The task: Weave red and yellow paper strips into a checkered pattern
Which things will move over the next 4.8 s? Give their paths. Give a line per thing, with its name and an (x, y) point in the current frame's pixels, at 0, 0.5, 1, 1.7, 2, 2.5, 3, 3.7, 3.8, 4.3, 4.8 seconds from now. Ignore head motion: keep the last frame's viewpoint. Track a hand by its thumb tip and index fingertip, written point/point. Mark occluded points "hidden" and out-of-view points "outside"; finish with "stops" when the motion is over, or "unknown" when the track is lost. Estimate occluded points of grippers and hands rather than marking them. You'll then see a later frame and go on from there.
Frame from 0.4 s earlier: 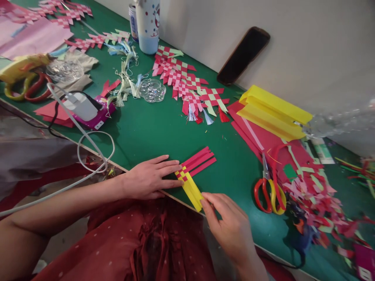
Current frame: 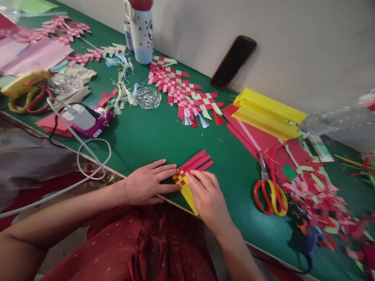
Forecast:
red and yellow woven paper strips: (185, 177) (183, 177) (184, 176) (185, 177) (185, 178) (186, 183) (183, 199) (193, 184) (199, 177) (206, 160) (200, 161)
left hand: (164, 198)/(181, 187) (163, 196)/(182, 186) (163, 197)/(182, 187) (165, 198)/(181, 187) (165, 204)/(180, 187) (169, 209)/(184, 184) (165, 204)/(182, 197) (196, 190)/(192, 192) (203, 183)/(197, 184) (211, 173)/(204, 162) (201, 171)/(199, 164)
right hand: (193, 184)/(184, 173) (186, 173)/(180, 166) (193, 171)/(183, 165) (203, 177)/(190, 170) (193, 190)/(187, 184) (182, 206)/(185, 187) (189, 210)/(183, 203) (203, 192)/(196, 194) (207, 183)/(201, 187) (215, 165)/(210, 172) (206, 167)/(202, 170)

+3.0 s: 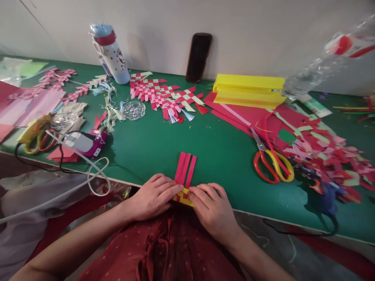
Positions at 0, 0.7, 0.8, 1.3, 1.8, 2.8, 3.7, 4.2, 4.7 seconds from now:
red and yellow woven paper strips: (185, 190) (188, 172) (191, 164) (191, 147) (188, 150) (183, 160) (181, 155) (179, 162) (178, 168)
left hand: (170, 198)/(183, 187) (191, 176)/(189, 179) (194, 167)/(192, 171) (197, 156)/(191, 149) (190, 158)/(189, 153) (181, 154)/(182, 159) (182, 154)/(180, 153) (182, 157)/(182, 155) (182, 160)/(181, 162)
right hand: (193, 198)/(186, 193) (197, 176)/(195, 181) (198, 167)/(197, 173) (197, 147)/(200, 156) (192, 152)/(193, 158) (185, 163)/(191, 171) (183, 158)/(188, 168) (179, 162)/(186, 171) (178, 168)/(188, 174)

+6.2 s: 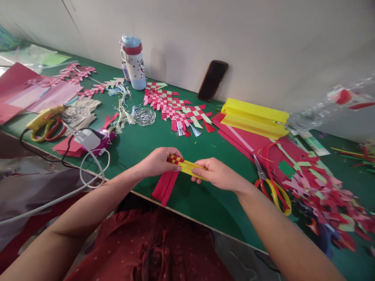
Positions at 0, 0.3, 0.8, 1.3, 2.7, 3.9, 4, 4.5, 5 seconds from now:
red and yellow woven paper strips: (179, 165) (186, 147) (183, 166) (177, 176) stops
blue hot glue gun: (320, 231) (320, 231) (320, 231) (320, 231) (320, 231) (325, 238) (325, 237) (342, 234) (254, 194)
left hand: (180, 167)/(180, 162) (183, 145)/(188, 145) (179, 168)/(183, 168) (170, 179)/(176, 177) (168, 212)/(174, 187) (163, 208)/(175, 189) (163, 208)/(175, 189) (163, 207)/(175, 189) (166, 208)/(176, 188)
right hand: (191, 170)/(191, 176) (202, 150)/(197, 149) (199, 172)/(187, 165) (193, 181)/(182, 176) (179, 208)/(179, 186) (319, 247)/(327, 252) (321, 249)/(330, 252) (349, 253)/(338, 251) (258, 208)/(272, 203)

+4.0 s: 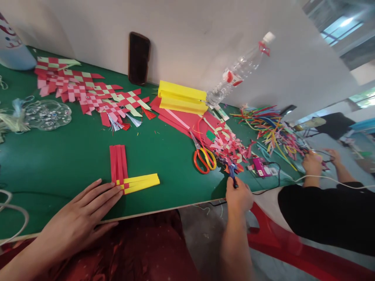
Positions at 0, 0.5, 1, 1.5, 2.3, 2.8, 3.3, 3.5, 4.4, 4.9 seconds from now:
blue hot glue gun: (232, 171) (238, 166) (194, 163) stops
left hand: (116, 218)/(124, 193) (116, 217)/(124, 192) (118, 218)/(124, 191) (122, 224)/(126, 191) (115, 223)/(122, 197) (115, 215)/(121, 197) (115, 211)/(120, 197) (116, 214)/(122, 197) stops
right hand: (231, 179)/(235, 178) (241, 175)/(238, 175) (197, 173)/(205, 164) (134, 182)/(130, 182) (134, 187)/(124, 182) (134, 183)/(126, 180) (131, 184)/(126, 179) (129, 179)/(123, 177) (125, 170)/(120, 177) (129, 176)/(125, 174)

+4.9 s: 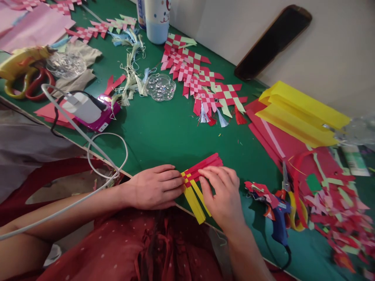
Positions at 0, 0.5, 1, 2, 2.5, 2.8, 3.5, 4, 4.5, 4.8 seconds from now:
left hand: (176, 203)/(185, 189) (177, 202)/(185, 190) (177, 199)/(181, 192) (185, 207)/(193, 184) (184, 207)/(193, 184) (185, 188)/(198, 178) (183, 189)/(200, 174) (186, 186)/(201, 175) (182, 211)/(195, 192) (176, 214)/(193, 197)
right hand: (202, 177)/(197, 172) (202, 191)/(195, 184) (204, 188)/(191, 177) (211, 186)/(197, 170) (213, 187)/(200, 172) (208, 187)/(204, 175) (194, 203)/(188, 196) (194, 203)/(188, 196) (198, 203)/(190, 196) (211, 190)/(198, 178)

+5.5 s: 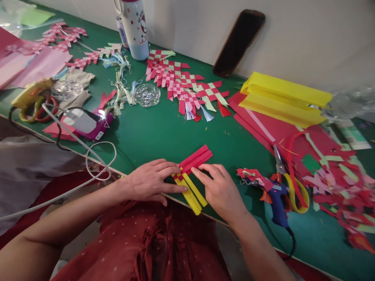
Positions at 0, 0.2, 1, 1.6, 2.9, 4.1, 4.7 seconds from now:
right hand: (207, 181)/(190, 170) (206, 179)/(190, 171) (183, 177)/(185, 177) (195, 187)/(186, 179) (204, 205)/(201, 202) stops

